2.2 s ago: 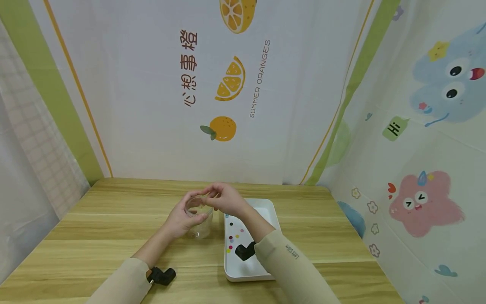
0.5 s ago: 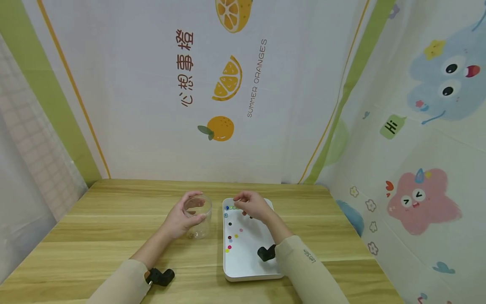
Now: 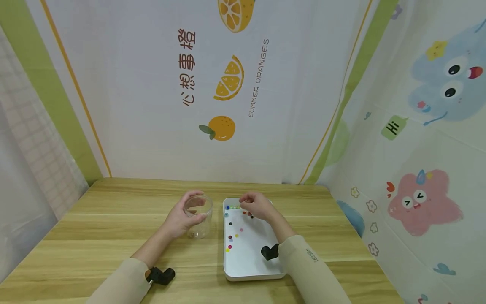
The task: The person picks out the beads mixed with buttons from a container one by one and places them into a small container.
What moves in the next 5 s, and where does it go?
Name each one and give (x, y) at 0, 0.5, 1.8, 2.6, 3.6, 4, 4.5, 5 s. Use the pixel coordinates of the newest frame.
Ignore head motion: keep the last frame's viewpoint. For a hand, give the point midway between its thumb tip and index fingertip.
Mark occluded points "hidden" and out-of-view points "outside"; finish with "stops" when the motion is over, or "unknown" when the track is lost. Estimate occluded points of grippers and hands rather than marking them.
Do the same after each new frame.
light blue bead: (226, 215) (226, 215) hidden (237, 203) (238, 195) (232, 192) (222, 191) (213, 192)
right hand: (236, 205) (230, 210) (225, 216) (231, 206) (232, 197) (226, 196) (217, 194) (208, 195)

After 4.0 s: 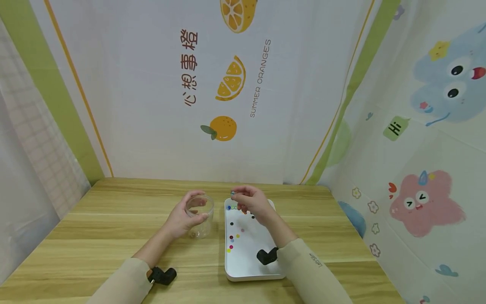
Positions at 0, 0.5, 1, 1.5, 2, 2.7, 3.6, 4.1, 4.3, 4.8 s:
light blue bead: (233, 193) (223, 191) (215, 192) (206, 194) hidden hidden hidden hidden hidden hidden
right hand: (228, 196) (218, 194) (210, 195) (201, 197) (200, 198) (212, 197) (231, 200) (236, 200) (239, 200) (237, 205)

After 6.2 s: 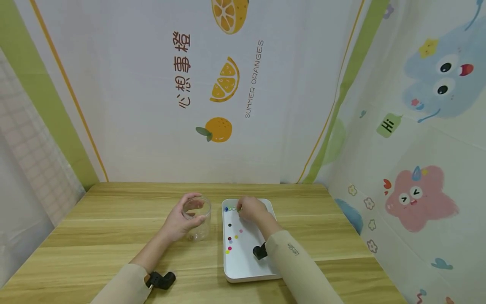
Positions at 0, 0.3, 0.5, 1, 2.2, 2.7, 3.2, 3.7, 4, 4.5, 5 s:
yellow bead: (238, 209) (239, 209) (239, 208) (239, 207) (238, 196) (236, 193) (227, 191) (220, 190) (215, 191) (207, 195) (204, 198)
right hand: (236, 213) (235, 213) (233, 212) (233, 209) (233, 198) (232, 195) (222, 193) (215, 192) (210, 193) (202, 199) (199, 201)

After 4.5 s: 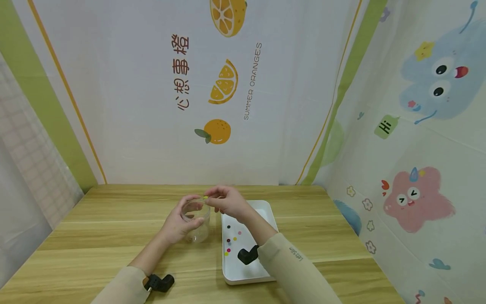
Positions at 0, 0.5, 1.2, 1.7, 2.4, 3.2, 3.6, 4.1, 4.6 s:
right hand: (200, 200) (198, 202) (197, 202) (211, 201) (229, 205) (229, 209) (226, 212) (228, 214) (232, 216)

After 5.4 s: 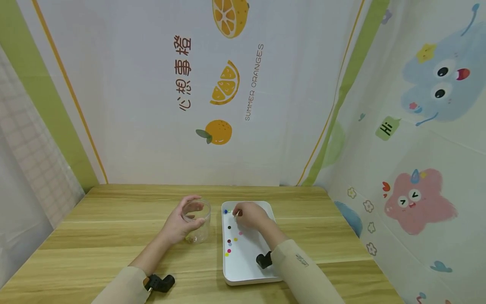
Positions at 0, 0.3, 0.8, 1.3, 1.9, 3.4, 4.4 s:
gray-green translucent bead: (236, 214) (237, 213) (237, 210) (237, 205) (237, 200) (217, 192) (207, 200)
right hand: (233, 218) (232, 217) (231, 212) (231, 207) (232, 203) (213, 195) (202, 203)

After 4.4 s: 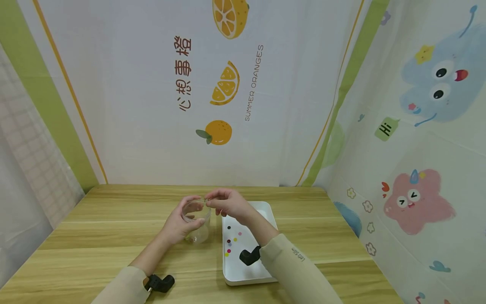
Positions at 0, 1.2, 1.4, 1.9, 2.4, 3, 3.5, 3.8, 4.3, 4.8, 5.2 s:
gray-green translucent bead: (207, 200) (198, 239) stops
right hand: (202, 203) (213, 205) (216, 206) (227, 206) (233, 206) (230, 209) (226, 214) (226, 214) (228, 215) (232, 217) (233, 217)

